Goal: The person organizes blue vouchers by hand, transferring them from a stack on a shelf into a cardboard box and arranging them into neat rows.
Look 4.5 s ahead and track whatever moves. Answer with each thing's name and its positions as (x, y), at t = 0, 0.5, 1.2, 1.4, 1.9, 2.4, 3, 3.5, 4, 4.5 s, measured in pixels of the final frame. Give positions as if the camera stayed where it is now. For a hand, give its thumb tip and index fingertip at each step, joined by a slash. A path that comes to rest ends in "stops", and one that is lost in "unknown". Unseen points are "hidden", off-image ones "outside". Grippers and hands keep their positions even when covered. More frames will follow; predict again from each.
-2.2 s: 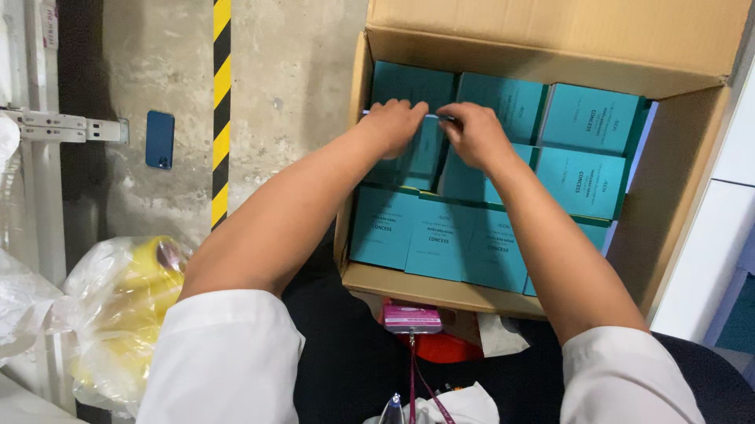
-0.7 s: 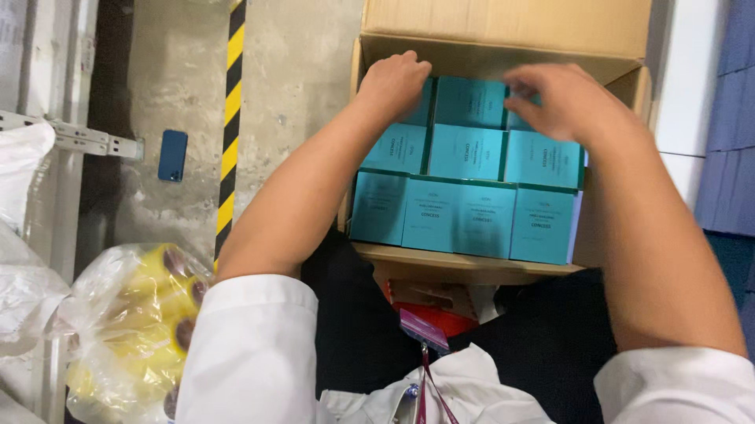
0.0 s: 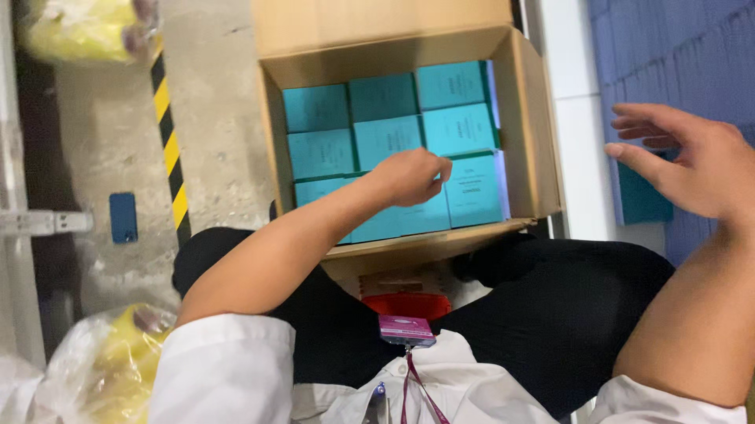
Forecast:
teal voucher booklet: (644, 194) (644, 194) (644, 194) (671, 163) (650, 176) (639, 161) (370, 145) (325, 133) (326, 141) (337, 152)
left hand: (436, 184)/(438, 180) (567, 224)/(573, 219) (596, 207)/(615, 191) (591, 212)/(613, 194) (606, 215)/(611, 207) (593, 181)/(605, 167) (345, 140)/(373, 118) (300, 138)/(318, 118) (314, 141)/(326, 110) (323, 158)/(334, 130)
right hand: (613, 152)/(622, 107) (685, 226)/(692, 214) (615, 211)/(628, 207) (629, 208)/(629, 209) (616, 219)/(617, 215) (613, 199)/(613, 186) (423, 132)/(411, 118) (354, 115)/(348, 111) (351, 110)/(344, 106) (369, 138)/(357, 115)

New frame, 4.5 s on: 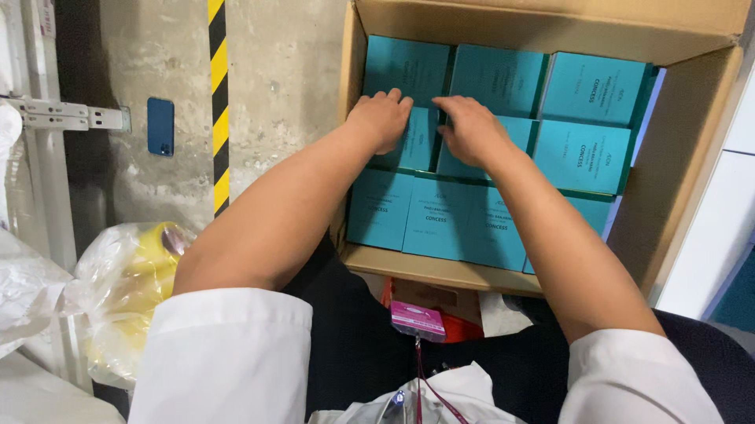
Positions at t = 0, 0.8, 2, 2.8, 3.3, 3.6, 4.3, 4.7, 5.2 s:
teal voucher booklet: (401, 138) (401, 138) (381, 139) stops
teal voucher booklet: (737, 297) (737, 297) (737, 297) (737, 297) (737, 297) (737, 297) (721, 278) (698, 280) (717, 263)
left hand: (381, 138)/(401, 107) (388, 139)/(403, 100) (491, 202)/(506, 189) (678, 303)/(691, 299) (723, 291)/(748, 282) (706, 286)/(722, 276) (655, 294)/(689, 274) (641, 287)/(664, 274) (691, 281)/(705, 266)
right hand: (443, 129)/(437, 99) (436, 150)/(453, 107) (647, 277)/(650, 229) (738, 357)/(744, 330) (698, 290)/(714, 281) (689, 287)/(696, 285) (682, 294)/(687, 296) (672, 292)/(713, 281) (686, 298)/(690, 282)

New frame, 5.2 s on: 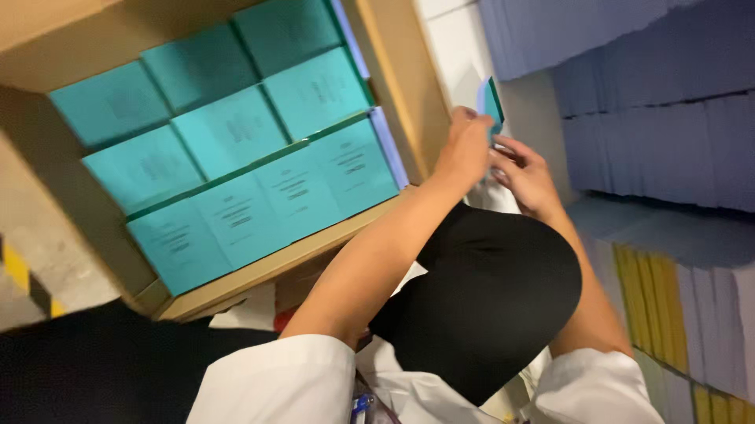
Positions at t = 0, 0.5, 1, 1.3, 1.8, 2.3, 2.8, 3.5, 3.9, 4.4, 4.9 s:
teal voucher booklet: (491, 115) (232, 160) (55, 192) (73, 194) (92, 206) (84, 215) (72, 221) (43, 222) stops
left hand: (487, 141)/(490, 121) (216, 147)/(247, 125) (43, 161)/(74, 143) (87, 157)/(94, 145) (120, 150)/(120, 140) (128, 183)/(129, 150) (146, 188)/(128, 141) (160, 177)/(149, 137) (155, 161)/(161, 135) (302, 190)/(299, 179) (580, 122)/(618, 64)
right hand: (494, 156)/(496, 138) (331, 117)/(303, 27) (145, 127)/(138, 107) (129, 132)/(122, 117) (168, 145)/(156, 128) (187, 164)/(163, 131) (193, 170)/(156, 123) (299, 129)/(284, 57) (306, 115)/(306, 50) (500, 122)/(516, 38) outside

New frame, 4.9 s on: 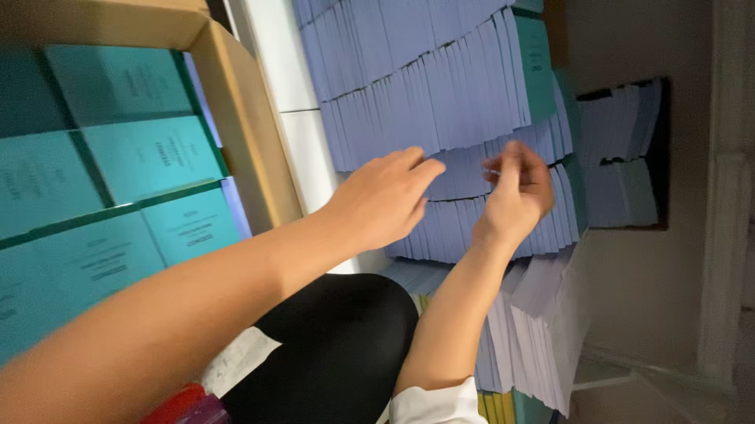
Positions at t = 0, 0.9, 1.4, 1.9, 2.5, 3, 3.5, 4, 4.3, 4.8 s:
teal voucher booklet: (534, 67) (534, 67) (525, 88) (388, 128) (252, 132) (239, 142) (214, 134) (175, 135) (160, 131) (174, 95)
left hand: (419, 204)/(434, 175) (497, 151)/(515, 127) (496, 151)/(519, 109) (414, 145)/(425, 115) (307, 187)/(284, 141) (259, 165)/(256, 137) (228, 137)/(233, 106) (183, 127)/(172, 86) (133, 136)/(126, 92) (109, 96)/(99, 61)
right hand: (513, 146)/(509, 145) (543, 122)/(536, 123) (535, 146)/(527, 147) (450, 145)/(443, 145) (318, 142)/(312, 147) (278, 156)/(275, 154) (239, 151)/(237, 118) (230, 168)/(205, 110) (235, 139)/(234, 82) (226, 109)/(235, 98)

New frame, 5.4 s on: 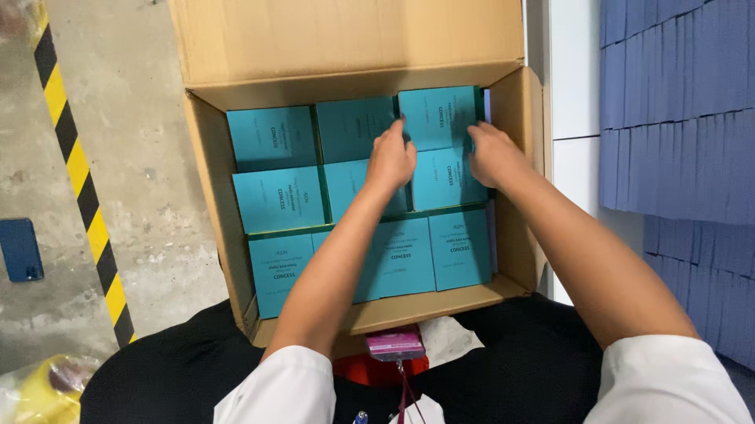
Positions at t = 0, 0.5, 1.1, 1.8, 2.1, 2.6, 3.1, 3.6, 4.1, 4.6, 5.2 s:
teal voucher booklet: (440, 118) (440, 121) (425, 131) stops
teal voucher booklet: outside outside outside outside outside outside outside outside (525, 198) (447, 222) (435, 238)
left hand: (407, 140)/(400, 115) (419, 161)/(415, 124) (431, 176)/(431, 168) (625, 284)/(618, 271) (750, 281)/outside outside outside outside (510, 204)/(515, 182) (434, 232)/(437, 220) (411, 253)/(406, 239)
right hand: (476, 155)/(472, 126) (470, 169)/(467, 136) (497, 215)/(496, 184) (666, 253)/(668, 221) outside outside outside outside (519, 247)/(531, 234) (461, 237)/(471, 224) (456, 258)/(465, 237)

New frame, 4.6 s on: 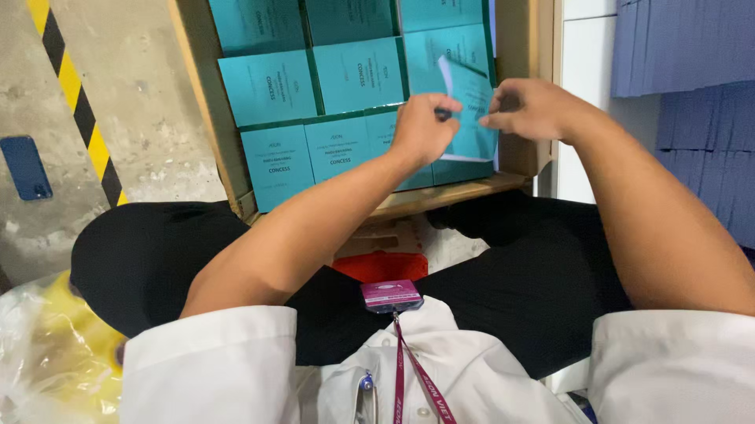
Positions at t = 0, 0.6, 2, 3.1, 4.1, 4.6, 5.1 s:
teal voucher booklet: (468, 112) (455, 136) (458, 139) (476, 136) stops
teal voucher booklet: outside outside outside outside outside outside (582, 4)
left hand: (453, 123)/(456, 111) (428, 154)/(423, 140) (449, 158)/(422, 122) outside outside outside (527, 44)/(549, 20)
right hand: (483, 127)/(495, 115) (477, 159)/(489, 138) (489, 155)/(491, 115) outside outside outside (603, 18)/outside

